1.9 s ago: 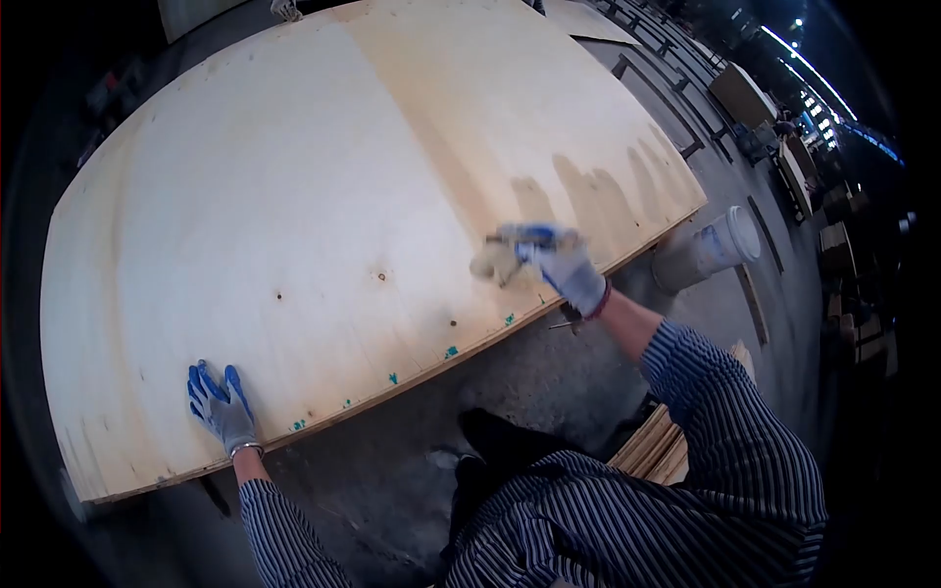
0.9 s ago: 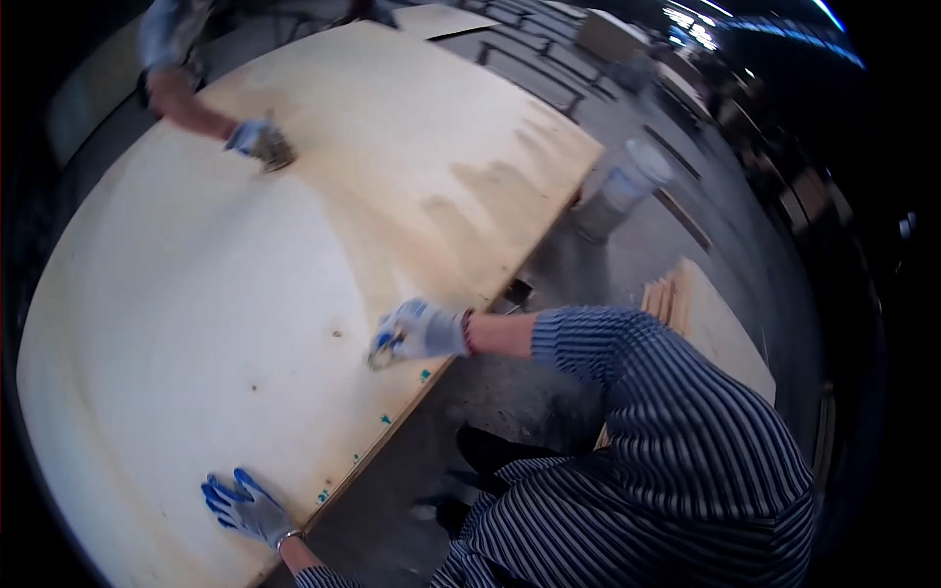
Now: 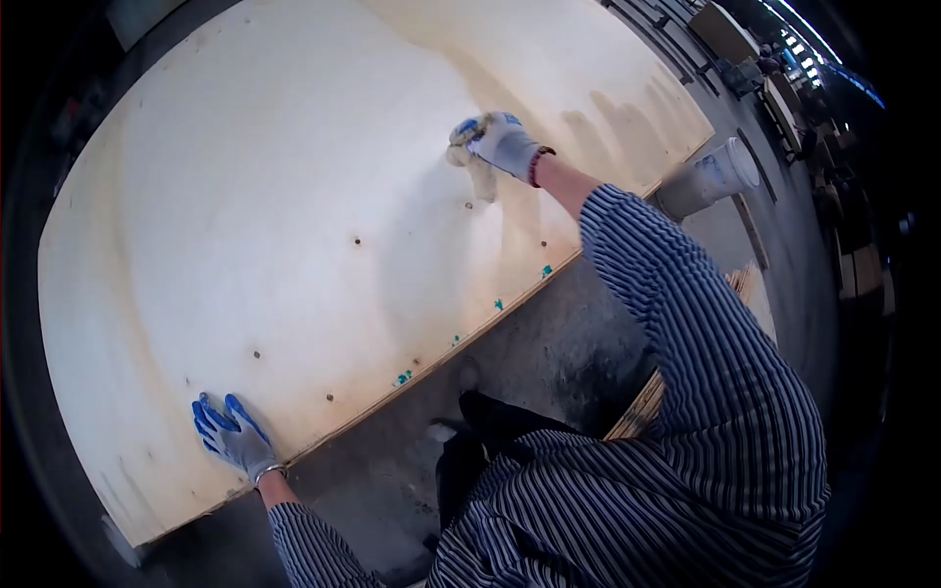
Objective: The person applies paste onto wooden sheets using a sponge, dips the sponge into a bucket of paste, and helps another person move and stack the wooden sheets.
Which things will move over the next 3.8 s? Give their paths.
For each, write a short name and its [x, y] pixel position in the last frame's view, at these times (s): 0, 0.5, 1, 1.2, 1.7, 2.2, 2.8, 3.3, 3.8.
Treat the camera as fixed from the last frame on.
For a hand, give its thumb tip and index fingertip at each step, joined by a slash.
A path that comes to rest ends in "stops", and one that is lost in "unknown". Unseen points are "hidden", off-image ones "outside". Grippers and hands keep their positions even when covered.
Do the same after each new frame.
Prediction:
paste-covered applicator: [470, 147] [480, 234] [431, 248] [460, 352] [346, 228] [311, 453] [245, 383] [202, 431] [189, 424]
left hand: [226, 400]/[202, 397] [227, 400]/[201, 399] [227, 400]/[201, 397] [227, 401]/[200, 398] [225, 403]/[197, 402] [206, 415]/[186, 409] [160, 468]/[145, 468] [151, 477]/[137, 473] [149, 477]/[135, 474]
right hand: [473, 140]/[470, 138] [490, 238]/[481, 230] [440, 247]/[431, 239] [468, 345]/[451, 340] [346, 222]/[349, 213] [305, 449]/[295, 436] [250, 378]/[240, 374] [204, 433]/[195, 417] [187, 433]/[188, 416]

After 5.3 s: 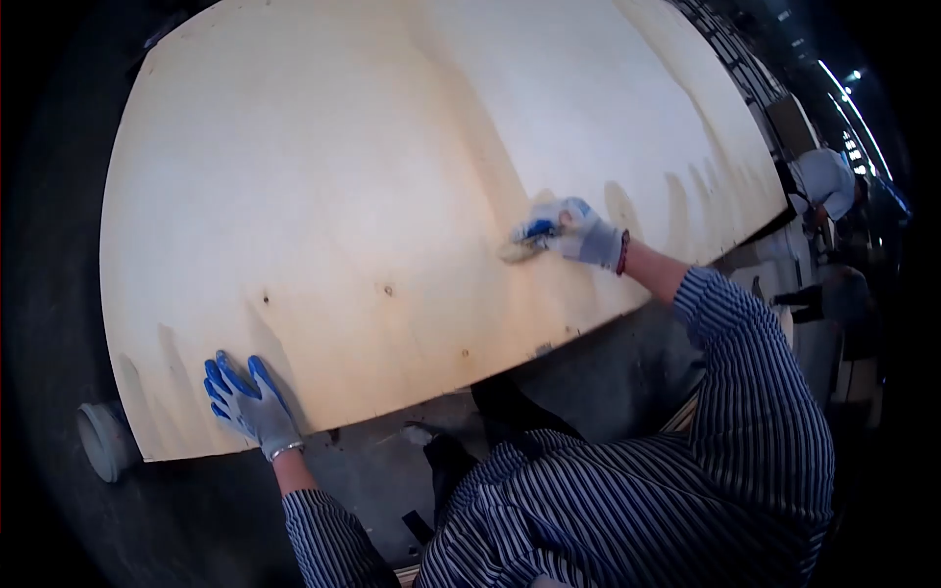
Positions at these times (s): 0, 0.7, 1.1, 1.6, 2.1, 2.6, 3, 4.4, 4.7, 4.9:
paste-covered applicator: [523, 243] [527, 156] [489, 136] [451, 392] [410, 241] [414, 368] [318, 442] [480, 532] [518, 558] [508, 574]
left hand: [253, 364]/[220, 356] [225, 389]/[198, 379] [226, 388]/[198, 376] [228, 387]/[202, 376] [231, 391]/[205, 378] [229, 391]/[205, 378] [217, 402]/[198, 384] [238, 438]/[225, 414] [544, 587]/[573, 584] outside
right hand: [538, 239]/[520, 237] [541, 160]/[535, 143] [496, 124]/[494, 121] [462, 389]/[446, 380] [408, 230]/[416, 214] [424, 372]/[410, 362] [315, 437]/[313, 422] [482, 544]/[481, 528] [518, 565]/[528, 551] [508, 582]/[512, 574]

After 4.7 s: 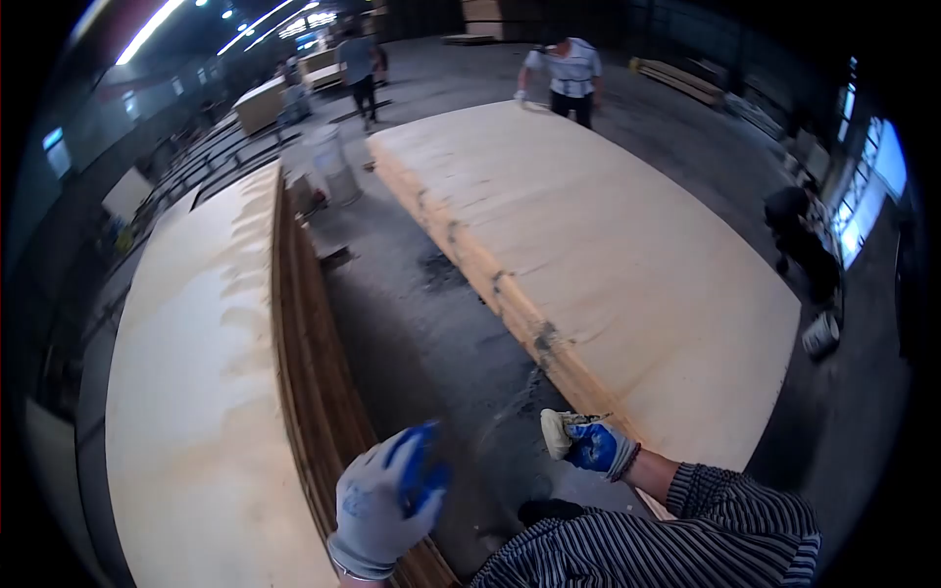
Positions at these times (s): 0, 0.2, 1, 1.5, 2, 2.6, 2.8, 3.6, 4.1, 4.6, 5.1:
paste-covered applicator: [560, 429] [596, 429] [691, 420] [698, 419] [696, 405] [715, 320] [711, 304] [647, 356] [677, 344] [661, 349] [602, 335]
left hand: [436, 482]/[428, 440] [662, 407]/[686, 367] [728, 300]/[746, 290] [715, 265]/[728, 259] [686, 244]/[720, 247] [576, 277]/[567, 262] [576, 277]/[567, 263] [573, 278]/[564, 262] [574, 277]/[565, 263] [573, 278]/[564, 262] [541, 255]/[544, 249]
right hand: [571, 427]/[550, 419] [626, 411]/[614, 409] [699, 424]/[697, 415] [705, 424]/[694, 423] [705, 407]/[696, 403] [720, 318]/[718, 315] [720, 300]/[719, 299] [646, 363]/[646, 353] [679, 345]/[681, 344] [663, 350]/[664, 346] [599, 333]/[606, 336]

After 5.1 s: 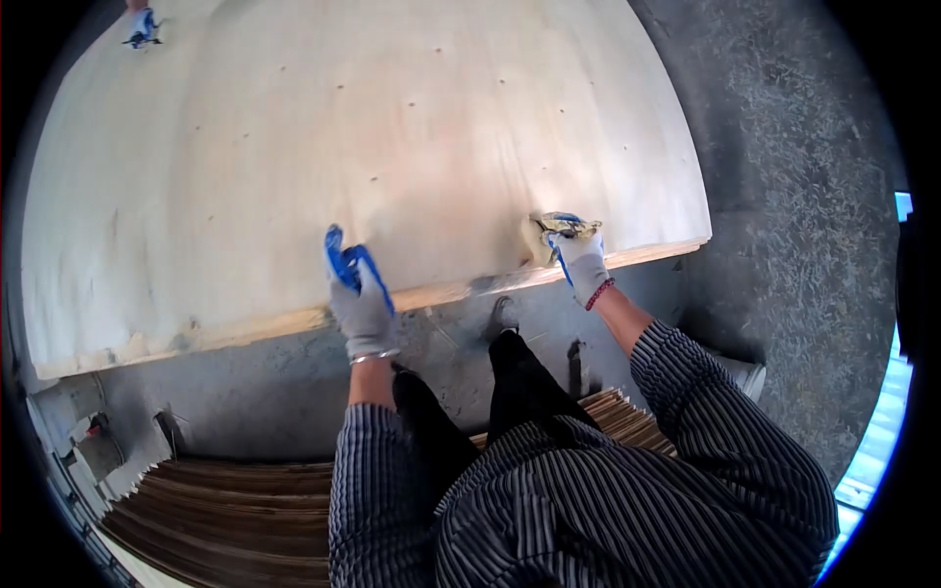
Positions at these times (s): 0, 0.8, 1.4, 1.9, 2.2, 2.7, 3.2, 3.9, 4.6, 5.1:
paste-covered applicator: [548, 232] [218, 130] [187, 91] [171, 334] [115, 261] [125, 260] [115, 263] [64, 306] [54, 180] [40, 320]
left hand: [357, 259]/[336, 237] [102, 297]/[91, 298] [100, 291]/[89, 291] [103, 294]/[90, 292] [103, 293]/[91, 294] [104, 293]/[92, 293] [69, 361]/[65, 348] [39, 369]/[34, 365] [40, 336]/[35, 333] [37, 335]/[33, 333]
right hand: [546, 235]/[551, 225] [227, 110]/[223, 108] [187, 88]/[190, 84] [181, 356]/[169, 338] [113, 268]/[114, 258] [129, 254]/[125, 249] [111, 260]/[118, 254] [62, 299]/[64, 294] [50, 171]/[54, 169] [41, 327]/[40, 320]

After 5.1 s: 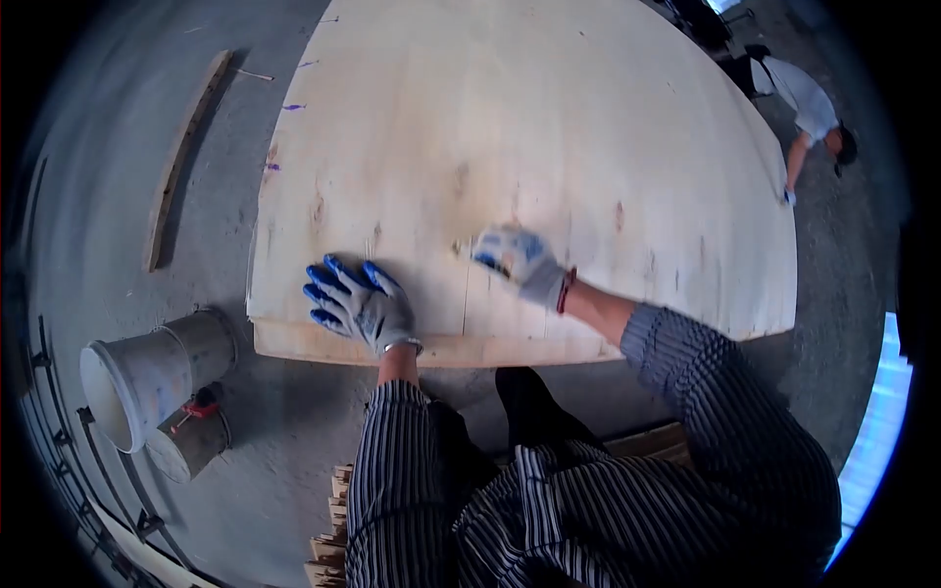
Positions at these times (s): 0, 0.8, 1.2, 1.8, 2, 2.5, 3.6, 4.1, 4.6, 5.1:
paste-covered applicator: [473, 250] [551, 213] [545, 311] [360, 206] [327, 198] [350, 212] [47, 419] [114, 402] [274, 455] hidden
large wooden veneer sheet: [522, 140] [522, 140] [522, 140] [522, 140] [522, 140] [522, 140] [522, 140] [522, 140] [522, 140] [630, 147]
left hand: [367, 267]/[326, 256] [261, 262]/[247, 256] [263, 257]/[248, 252] [185, 350]/[181, 328] [173, 427]/[170, 411] [188, 427]/[185, 410] [147, 463]/[142, 442] [119, 424]/[122, 404] [243, 250]/[275, 260] [267, 259]/[283, 274]
right hand: [483, 265]/[476, 250] [561, 199]/[560, 192] [555, 323]/[544, 311] [364, 198]/[367, 194] [333, 197]/[336, 188] [361, 209]/[361, 192] [48, 417]/[44, 409] [113, 421]/[111, 397] [282, 450]/[286, 438] [276, 353]/[275, 359]

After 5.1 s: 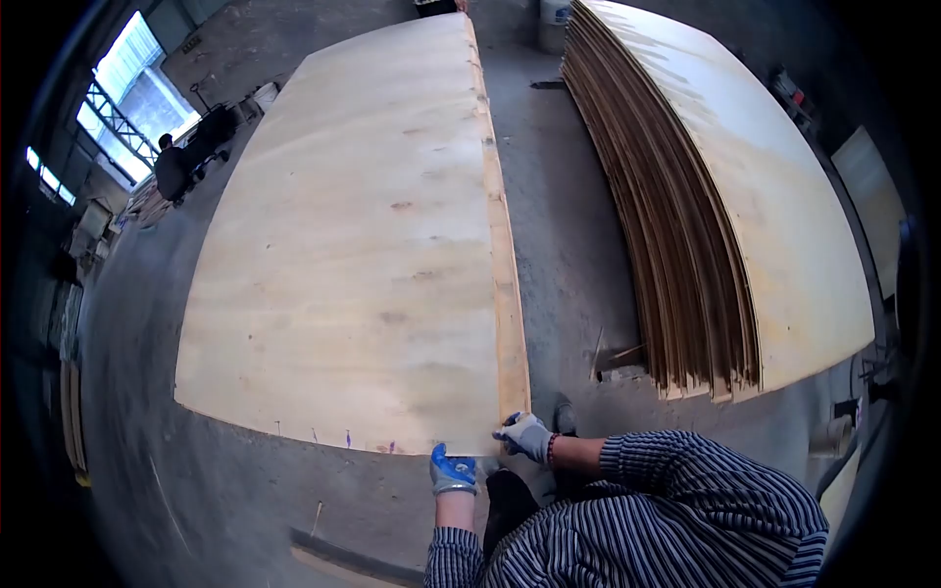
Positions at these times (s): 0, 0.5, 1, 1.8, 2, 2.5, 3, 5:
large wooden veneer sheet: [360, 228] [392, 211] [446, 204] [539, 211] [543, 203] [757, 87] [870, 177] [893, 266]
left hand: [437, 442]/[448, 434] [446, 449]/[456, 441] [348, 463]/[358, 456] [348, 418]/[350, 409] [323, 425]/[315, 411] unknown
right hand: [494, 435]/[500, 438] [500, 426]/[508, 424] [643, 341]/[642, 342] [783, 406]/[775, 419] [770, 385]/[768, 399] [678, 378]/[667, 380] [704, 374]/[695, 388] unknown

